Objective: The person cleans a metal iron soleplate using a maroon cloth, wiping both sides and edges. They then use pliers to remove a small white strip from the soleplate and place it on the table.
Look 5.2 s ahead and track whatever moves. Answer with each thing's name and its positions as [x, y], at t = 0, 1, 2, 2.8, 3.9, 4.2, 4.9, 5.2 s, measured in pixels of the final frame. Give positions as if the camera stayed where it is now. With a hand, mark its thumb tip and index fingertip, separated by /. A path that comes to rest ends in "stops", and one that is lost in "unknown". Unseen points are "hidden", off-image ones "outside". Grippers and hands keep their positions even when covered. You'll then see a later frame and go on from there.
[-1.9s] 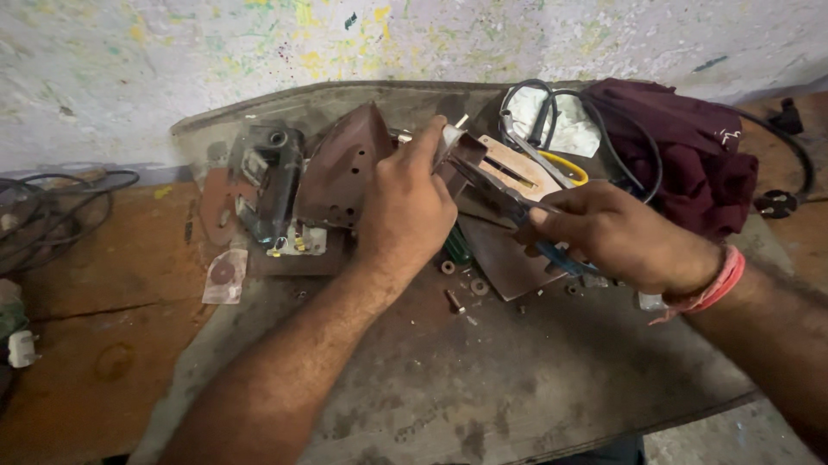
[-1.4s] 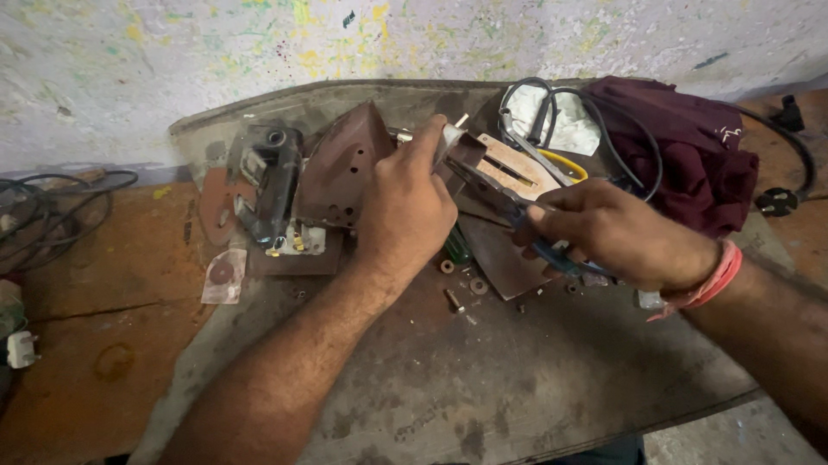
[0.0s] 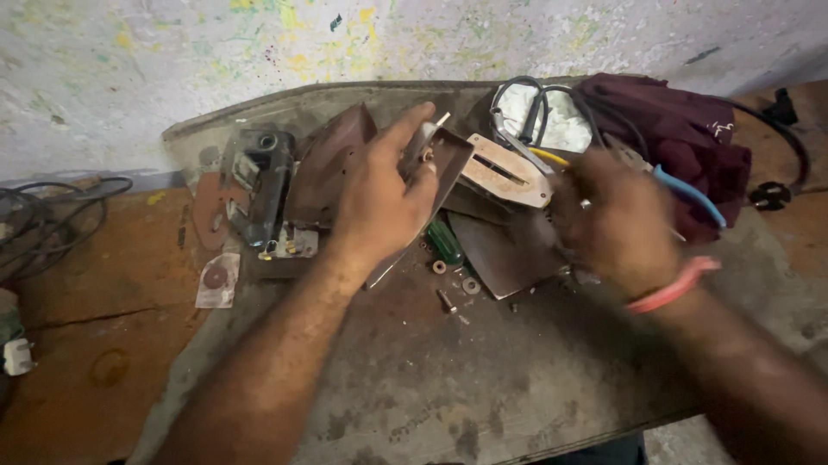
rusty metal iron soleplate: [430, 194] [411, 202] [415, 203] [414, 205] [420, 205] [417, 206] [406, 211] [406, 217]
small white strip: [442, 119] hidden hidden hidden hidden hidden [403, 118] [414, 124]
left hand: [430, 162]/[429, 102] [444, 140]/[419, 107] [442, 146]/[418, 114] [442, 147]/[416, 115] [448, 150]/[421, 115] [445, 149]/[419, 116] [421, 146]/[401, 117] [423, 152]/[408, 127]
right hand: [560, 187]/[569, 178] [423, 155]/[413, 133] [425, 154]/[415, 146] [427, 156]/[417, 151] [432, 160]/[425, 146] [436, 155]/[435, 151] [446, 223]/[447, 218] [423, 185]/[429, 166]

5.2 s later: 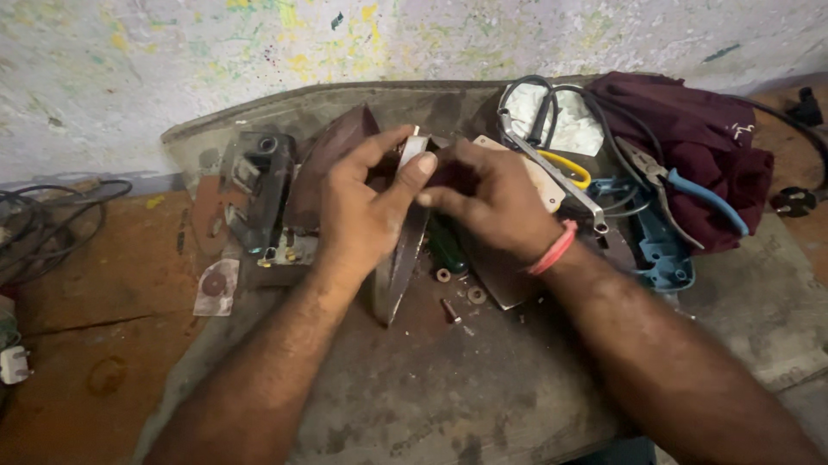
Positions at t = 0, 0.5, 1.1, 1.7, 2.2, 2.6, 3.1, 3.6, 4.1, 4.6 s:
rusty metal iron soleplate: [408, 227] [412, 228] [417, 234] [433, 207] [517, 136] [526, 136] [518, 132] [442, 152] [424, 157] [419, 177]
small white strip: [417, 130] [423, 137] hidden hidden [425, 237] [425, 241] [425, 241] hidden hidden hidden
left hand: [426, 161]/[410, 133] [403, 164]/[412, 144] [402, 177]/[410, 155] [384, 157]/[386, 144] [415, 232]/[412, 202] [442, 381]/[438, 338] [422, 233]/[406, 215] [373, 163]/[416, 132] [465, 213]/[362, 85] [438, 247]/[389, 112]
right hand: [425, 194]/[432, 174] [432, 193]/[418, 164] [460, 213]/[438, 203] [459, 181]/[445, 194] [580, 93]/[541, 90] [583, 89]/[547, 94] [578, 92]/[540, 103] [528, 146]/[516, 174] [459, 165]/[454, 170] [458, 206]/[465, 187]

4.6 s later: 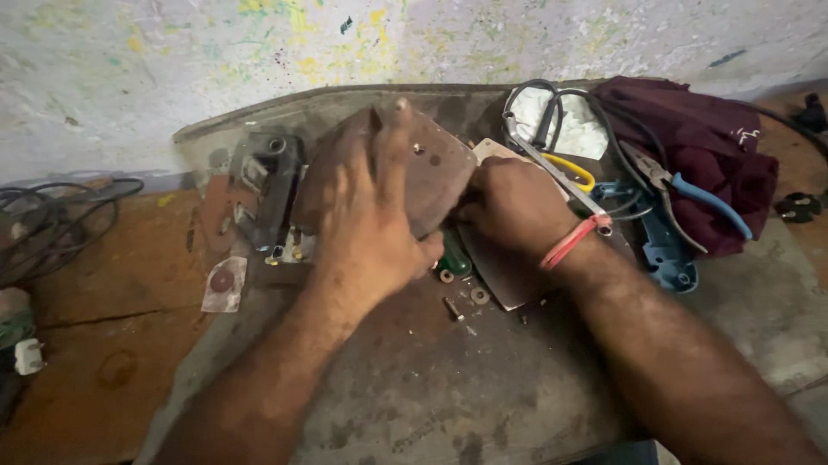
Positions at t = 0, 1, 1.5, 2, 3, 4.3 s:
rusty metal iron soleplate: [424, 178] [440, 218] [433, 222] [436, 225] [440, 224] [446, 225]
left hand: [443, 248]/[397, 114] [476, 270]/[412, 165] [477, 270]/[405, 171] [476, 276]/[411, 169] stops
right hand: [464, 207]/[470, 189] [460, 183]/[480, 165] [452, 193]/[463, 179] [456, 196]/[466, 188] [455, 196]/[461, 187] [465, 192]/[474, 185]

